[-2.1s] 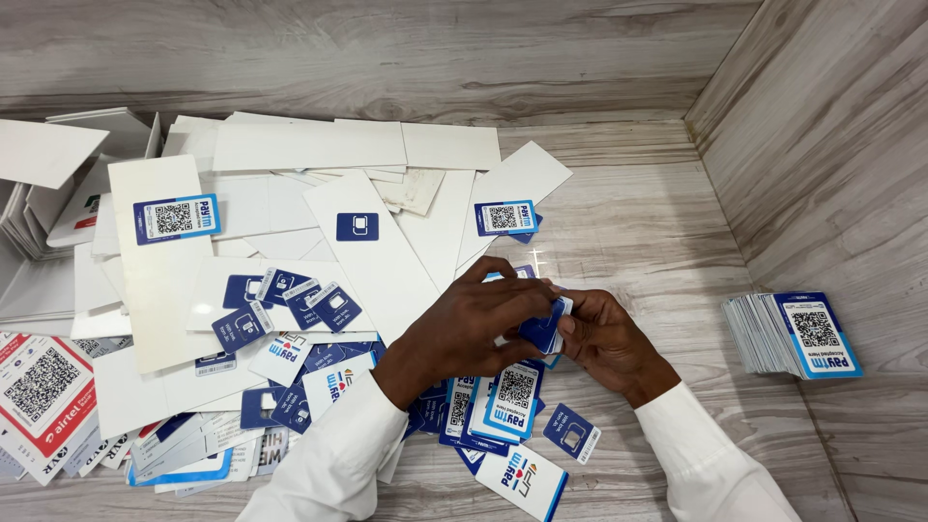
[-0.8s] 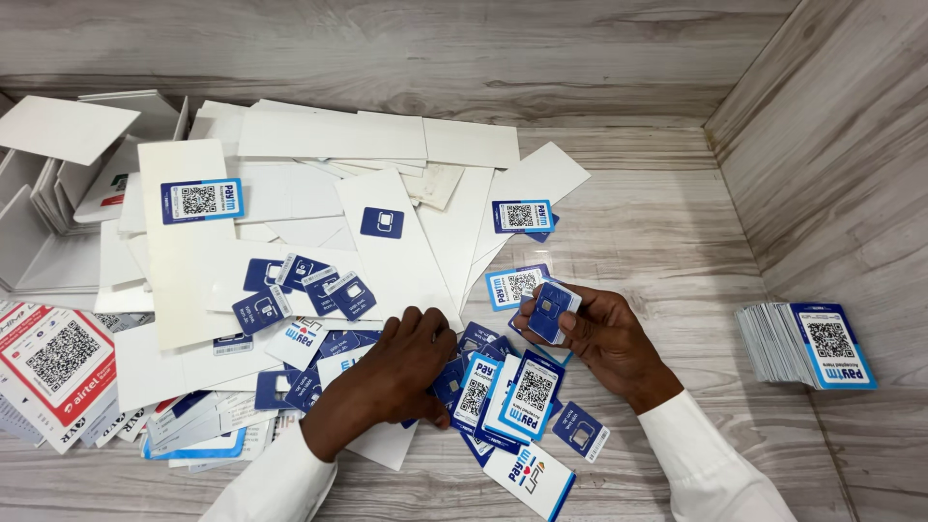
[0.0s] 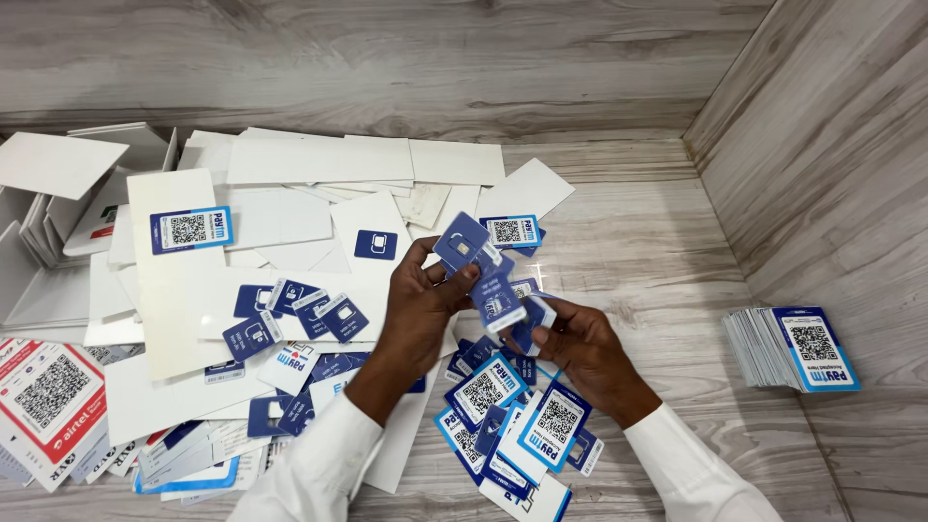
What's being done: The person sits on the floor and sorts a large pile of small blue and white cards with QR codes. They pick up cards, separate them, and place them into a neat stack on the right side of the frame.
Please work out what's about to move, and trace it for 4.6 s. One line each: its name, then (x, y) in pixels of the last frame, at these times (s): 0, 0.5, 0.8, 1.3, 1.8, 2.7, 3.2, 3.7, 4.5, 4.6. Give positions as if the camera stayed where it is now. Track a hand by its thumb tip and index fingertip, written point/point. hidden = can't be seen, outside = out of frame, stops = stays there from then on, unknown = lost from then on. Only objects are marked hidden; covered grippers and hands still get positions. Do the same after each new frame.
stack of blue SIM cards: (532, 322) (534, 315) (557, 294) (560, 292) (559, 296) (550, 300) (544, 309) (541, 331) (543, 349) (545, 337)
handful of blue SIM cards: (480, 270) (498, 266) (512, 280) (519, 290) (523, 301) (536, 302) hidden hidden hidden hidden
left hand: (477, 271)/(464, 246) (505, 281)/(488, 264) (514, 294)/(500, 279) (520, 314)/(513, 293) (518, 329)/(517, 310) (537, 338)/(524, 315) (543, 354)/(523, 303) (548, 380)/(552, 276) (541, 388)/(560, 277) (540, 388)/(550, 267)
right hand: (538, 331)/(519, 306) (541, 321)/(523, 295) (552, 311)/(545, 278) (559, 311)/(549, 277) (561, 316)/(547, 281) (549, 325)/(548, 280) (549, 329)/(538, 283) (562, 332)/(536, 302) (554, 350)/(531, 324) (558, 338)/(536, 318)

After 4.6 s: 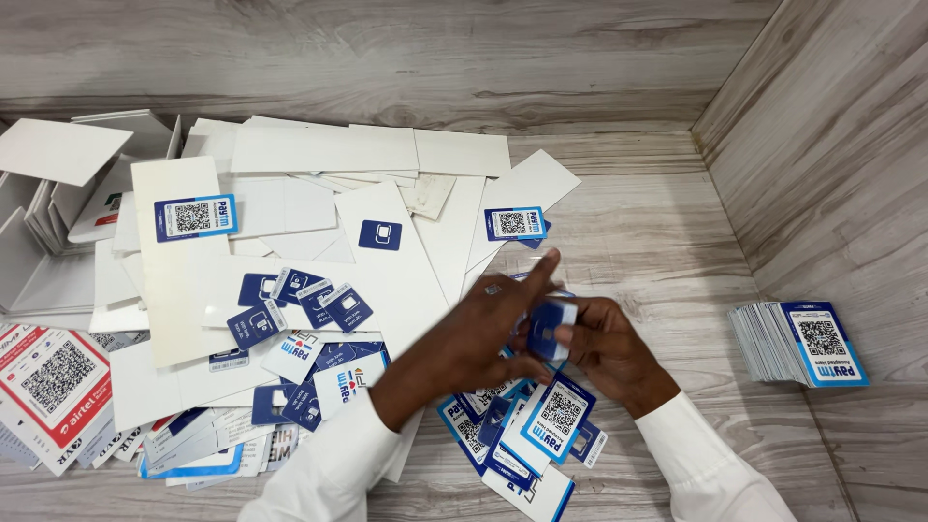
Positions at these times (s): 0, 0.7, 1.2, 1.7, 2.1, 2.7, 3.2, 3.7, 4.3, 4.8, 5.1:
stack of blue SIM cards: (550, 329) (591, 278) (595, 274) (563, 296) (547, 306) (546, 315) (552, 320) (552, 329) (549, 339) (564, 302) (621, 273)
small handful of blue SIM cards: hidden hidden (521, 364) (505, 281) (523, 299) (542, 313) hidden hidden hidden hidden hidden
left hand: (545, 380)/(556, 259) (506, 363)/(505, 326) (519, 398)/(507, 342) (517, 285)/(510, 259) (530, 310)/(524, 274) (548, 345)/(544, 283) (558, 363)/(530, 258) (547, 360)/(547, 277) (553, 362)/(555, 291) (559, 348)/(543, 280) (542, 321)/(516, 266)
right hand: (563, 330)/(540, 310) (599, 277)/(581, 261) (601, 274)/(586, 258) (566, 302)/(552, 280) (556, 314)/(538, 292) (564, 324)/(541, 297) (566, 314)/(541, 293) (566, 329)/(544, 299) (561, 342)/(539, 321) (558, 309)/(555, 278) (632, 302)/(618, 254)

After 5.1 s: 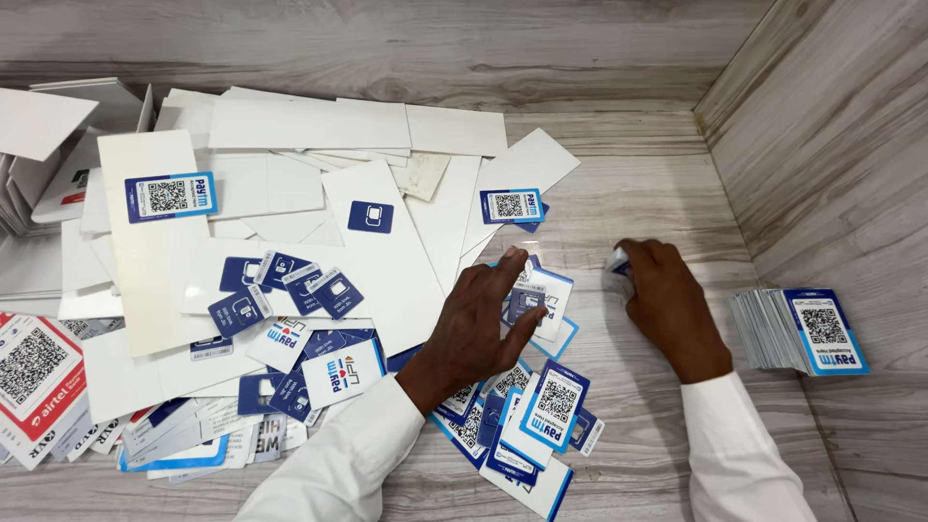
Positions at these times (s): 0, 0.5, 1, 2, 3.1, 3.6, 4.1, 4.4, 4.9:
stack of blue SIM cards: (621, 262) (620, 263) (730, 408) (787, 385) (785, 397) stops
blue SIM card: (525, 306) (525, 306) (525, 306) (525, 306) (525, 306) (505, 289) (312, 276) hidden hidden
blue SIM card: (370, 216) (370, 216) (370, 216) (370, 216) (370, 216) (370, 216) (370, 216) (370, 216) (336, 251)
left hand: (541, 313)/(517, 257) (525, 306)/(515, 261) (515, 309)/(516, 268) (525, 306)/(528, 265) (533, 339)/(502, 265) (504, 313)/(493, 289) (308, 276)/(323, 248) (260, 287)/(225, 234) (297, 337)/(256, 247)
right hand: (631, 292)/(618, 243) (641, 291)/(624, 251) (730, 427)/(738, 381) (775, 401)/(796, 381) (547, 352)/(562, 281) (544, 338)/(567, 279) (549, 329)/(564, 287) (441, 320)/(446, 261) (326, 322)/(339, 241)

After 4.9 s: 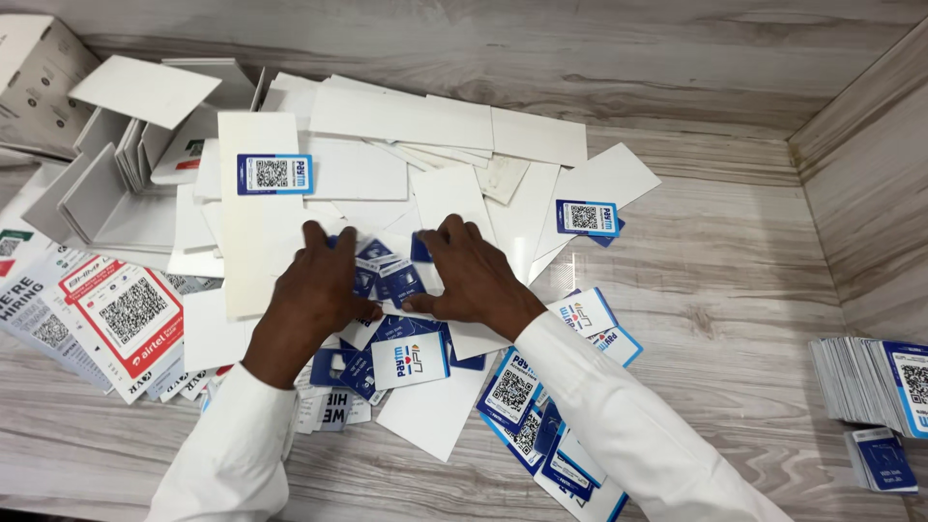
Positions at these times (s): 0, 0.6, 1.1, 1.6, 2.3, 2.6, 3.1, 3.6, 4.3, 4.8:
bunch of blue SIM cards: (381, 271) (401, 292) (461, 288) (589, 306) (618, 315) (619, 303) (616, 295) (606, 299) stops
left hand: (377, 325)/(350, 234) (394, 332)/(379, 272) (451, 309)/(446, 264) (500, 273)/(494, 216) (543, 304)/(547, 269) (565, 293)/(561, 282) (569, 291)/(567, 289) (563, 290)/(572, 281) (585, 300)/(593, 284) (587, 300)/(580, 278)
right hand: (407, 314)/(426, 238) (414, 321)/(415, 277) (458, 309)/(471, 267) (566, 318)/(572, 290) (584, 325)/(569, 291) (588, 312)/(579, 300) (603, 303)/(598, 291) (612, 295)/(594, 265) (640, 318)/(598, 250) (612, 325)/(581, 272)

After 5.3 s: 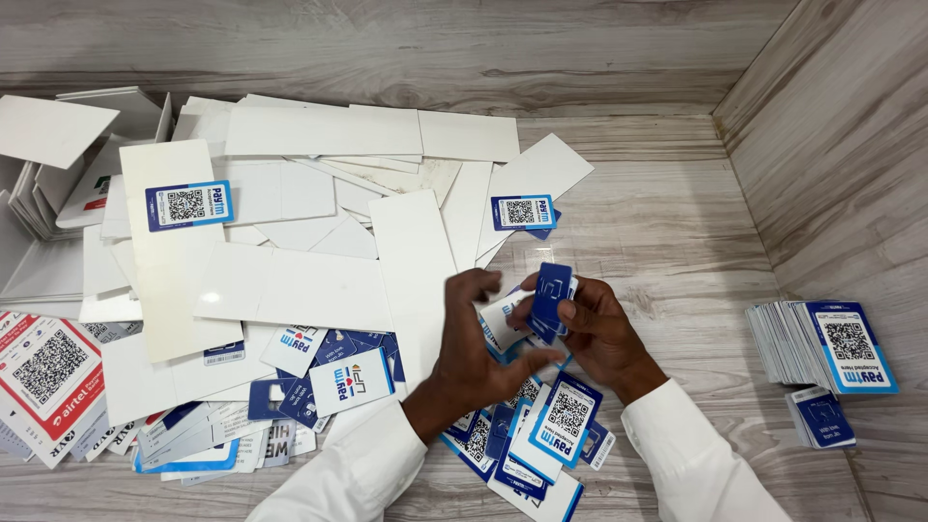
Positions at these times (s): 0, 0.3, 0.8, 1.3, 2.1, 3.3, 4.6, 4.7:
bunch of blue SIM cards: (551, 300) (541, 327) (535, 322) (594, 265) (610, 260) (605, 260) (570, 262) (579, 269)
blue SIM card: (545, 229) (545, 229) (545, 229) (545, 229) (533, 256) (541, 255) (551, 257) (531, 249)
Paytm QR code card: (522, 212) (522, 212) (522, 212) (522, 212) (515, 189) stops
left hand: (558, 353)/(499, 273) (551, 365)/(522, 283) (547, 350)/(518, 280) (556, 292)/(531, 227) (520, 282)/(537, 248) (528, 261)/(542, 233) (539, 265)/(535, 246) (520, 250)/(522, 230)
right hand: (563, 307)/(529, 286) (551, 330)/(516, 309) (552, 328)/(519, 305) (607, 258)/(586, 243) (626, 252)/(602, 239) (619, 255)/(596, 238) (568, 283)/(561, 243) (582, 276)/(566, 245)

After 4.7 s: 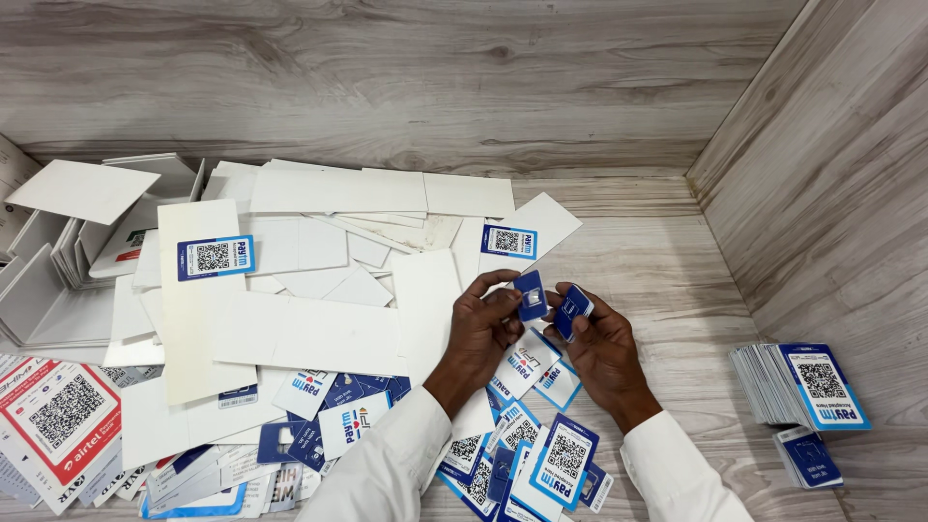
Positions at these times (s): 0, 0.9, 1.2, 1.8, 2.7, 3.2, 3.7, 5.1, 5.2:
bunch of blue SIM cards: (573, 312) (568, 322) (569, 330) stops
white Paytm UPI card: (355, 423) (355, 423) (355, 423) (355, 423) (355, 423) (355, 423) (372, 417) (368, 279) (368, 279)
left hand: (519, 295)/(520, 277) (562, 364)/(554, 274) (578, 363)/(551, 281) (577, 361)/(559, 293) (575, 361)/(565, 300) (573, 374)/(563, 283) (383, 435)/(350, 388) (353, 410)/(373, 367) (346, 402)/(386, 367)
right hand: (576, 318)/(560, 291) (577, 314)/(553, 306) (577, 323)/(550, 313) stops

